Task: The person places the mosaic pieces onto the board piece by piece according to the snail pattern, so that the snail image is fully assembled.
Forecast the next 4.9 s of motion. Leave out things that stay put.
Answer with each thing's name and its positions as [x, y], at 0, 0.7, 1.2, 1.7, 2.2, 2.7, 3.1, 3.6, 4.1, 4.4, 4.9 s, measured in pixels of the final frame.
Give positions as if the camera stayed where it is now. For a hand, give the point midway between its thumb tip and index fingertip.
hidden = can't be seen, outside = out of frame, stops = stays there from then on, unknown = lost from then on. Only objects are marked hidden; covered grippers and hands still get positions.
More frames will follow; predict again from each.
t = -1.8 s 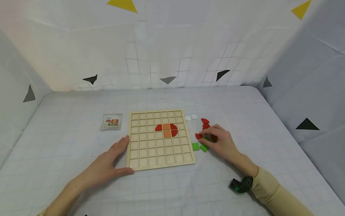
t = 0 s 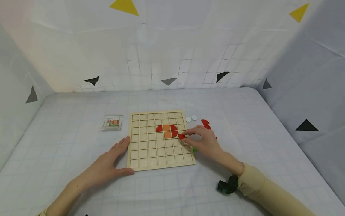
red quarter-circle mosaic piece: [181, 137] [161, 134] stops
right hand: [187, 138] [165, 135] [165, 136] [166, 136] [165, 136] [165, 136] [166, 134] [183, 129] [213, 129] [216, 130] [211, 132]

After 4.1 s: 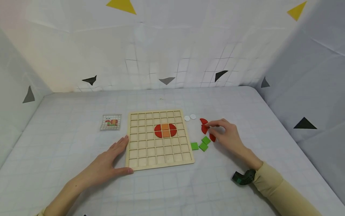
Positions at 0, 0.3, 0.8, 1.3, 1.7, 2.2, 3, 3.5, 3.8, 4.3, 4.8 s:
red quarter-circle mosaic piece: [204, 130] [204, 130] [204, 131] [206, 131] [206, 130] [206, 130] [203, 129] [181, 135] [176, 137] [175, 141] [175, 141]
right hand: [212, 128] [215, 129] [210, 131] [211, 131] [212, 131] [211, 131] [207, 130] [185, 136] [178, 140] stops

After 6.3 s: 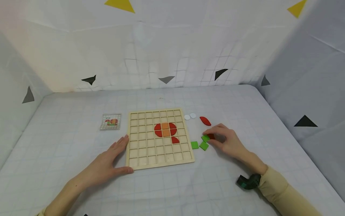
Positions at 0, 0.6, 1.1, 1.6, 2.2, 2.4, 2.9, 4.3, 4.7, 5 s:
green square mosaic tile: [205, 138] [205, 136] [205, 135] [205, 135] [189, 135] [181, 132] [167, 136] [167, 141] stops
right hand: [211, 139] [211, 137] [211, 136] [211, 136] [195, 135] [187, 133] [172, 137] [171, 141] [173, 140] [187, 133]

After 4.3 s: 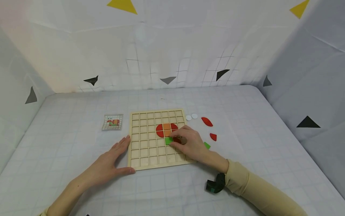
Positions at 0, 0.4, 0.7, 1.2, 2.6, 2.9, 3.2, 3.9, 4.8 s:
green square mosaic tile: [207, 146] [207, 146] [207, 146] [207, 146] [203, 144] [203, 144] [203, 144] [204, 141] [185, 135]
right hand: [173, 142] [174, 140] [189, 133] [209, 140] [210, 144] [209, 144] [210, 144] [210, 141] [191, 135]

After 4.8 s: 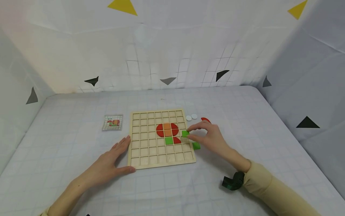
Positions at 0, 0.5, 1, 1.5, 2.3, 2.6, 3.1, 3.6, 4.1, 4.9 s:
green square mosaic tile: [185, 134] [168, 136] [160, 139] stops
right hand: [191, 134] [173, 137] [165, 140] [165, 141] [165, 142] [165, 142] [175, 133] [209, 121] [212, 123] [215, 123]

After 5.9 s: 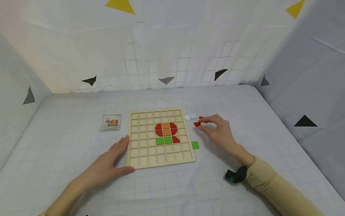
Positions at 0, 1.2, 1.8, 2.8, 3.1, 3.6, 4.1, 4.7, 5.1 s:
red quarter-circle mosaic piece: [197, 125] [153, 135] [151, 142] stops
right hand: [202, 125] [157, 136] [155, 143] [156, 142] [156, 142] [170, 137] [200, 137] [201, 144] [202, 144]

